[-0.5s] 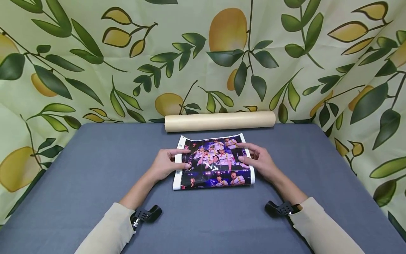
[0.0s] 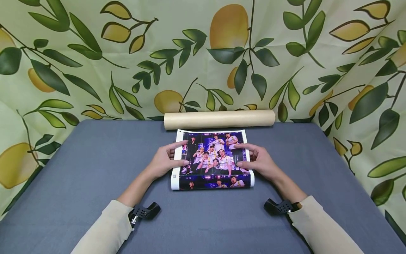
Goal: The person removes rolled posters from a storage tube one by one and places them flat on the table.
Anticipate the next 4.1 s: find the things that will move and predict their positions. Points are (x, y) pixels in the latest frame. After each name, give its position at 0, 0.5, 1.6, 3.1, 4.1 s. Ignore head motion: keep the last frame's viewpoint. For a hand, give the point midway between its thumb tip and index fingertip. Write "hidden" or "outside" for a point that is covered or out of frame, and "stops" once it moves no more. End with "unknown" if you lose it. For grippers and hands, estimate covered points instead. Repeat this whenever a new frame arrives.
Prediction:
right hand: (239, 156) (239, 154) (240, 153) (241, 148) (246, 144)

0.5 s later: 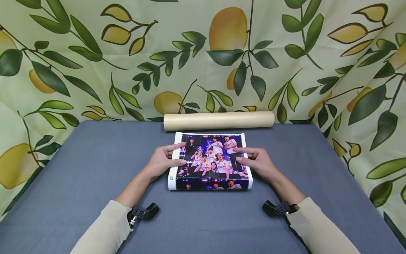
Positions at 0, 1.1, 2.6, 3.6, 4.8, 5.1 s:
glossy team photo poster with white border: (210, 164) (212, 166) (213, 165) (213, 159) (213, 153) (213, 152)
left hand: (187, 153) (188, 154) (188, 153) (185, 148) (186, 142) (184, 138)
right hand: (238, 155) (239, 154) (240, 149) (246, 145) (242, 144) (241, 143)

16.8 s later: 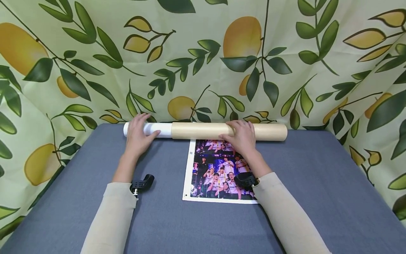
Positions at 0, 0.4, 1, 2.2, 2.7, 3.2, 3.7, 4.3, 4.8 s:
tan cardboard storage tube: (229, 131) (229, 131) (229, 131) (244, 131) (247, 130) (232, 127) (223, 125) (223, 126) (224, 130)
white rolled poster: (162, 130) (162, 130) (163, 130) (140, 133) (136, 125) (145, 122) (156, 123) (163, 126) (170, 125)
left hand: (153, 123) (170, 130) (157, 131) (139, 133) (131, 127) (139, 124) (150, 125) (157, 128) (165, 127)

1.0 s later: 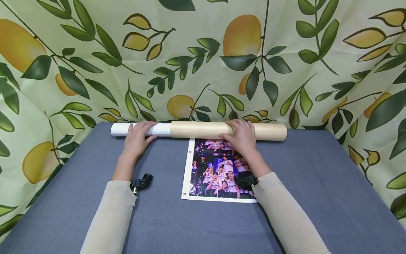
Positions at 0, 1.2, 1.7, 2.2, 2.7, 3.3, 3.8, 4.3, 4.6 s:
tan cardboard storage tube: (228, 131) (243, 130) (246, 130) (231, 126) (223, 124) (223, 125) (223, 129) stops
white rolled poster: (162, 129) (139, 131) (135, 124) (145, 121) (155, 122) (162, 125) (169, 124) (203, 120) (220, 114)
left hand: (156, 130) (138, 131) (130, 126) (138, 123) (149, 123) (157, 127) (165, 126) (193, 123) (208, 120)
right hand: (226, 128) (241, 126) (243, 125) (228, 122) (220, 120) (221, 121) (236, 121) (232, 122) (237, 113)

